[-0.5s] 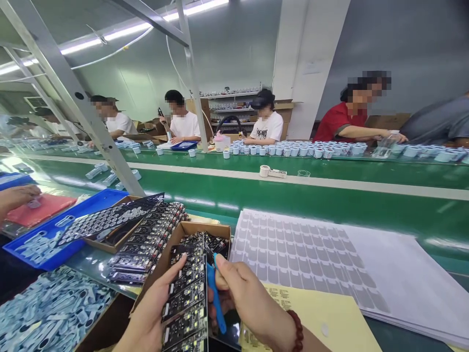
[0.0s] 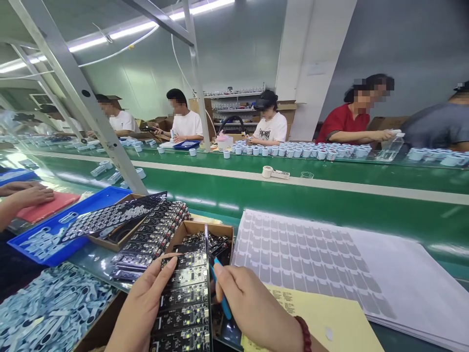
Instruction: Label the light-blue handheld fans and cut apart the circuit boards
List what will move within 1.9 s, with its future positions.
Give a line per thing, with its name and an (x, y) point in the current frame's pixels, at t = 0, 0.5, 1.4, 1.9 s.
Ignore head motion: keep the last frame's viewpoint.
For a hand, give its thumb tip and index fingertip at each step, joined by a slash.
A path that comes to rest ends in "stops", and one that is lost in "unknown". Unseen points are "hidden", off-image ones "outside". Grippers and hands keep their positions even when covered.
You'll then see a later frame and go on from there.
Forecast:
blue-handled cutters: (220, 284) (216, 279) (218, 284) (214, 302)
black circuit board panel: (184, 301) (184, 297) (185, 291) hidden
right hand: (210, 256)/(221, 300) (207, 250)/(219, 287) (210, 253)/(221, 298) (217, 256)/(221, 300)

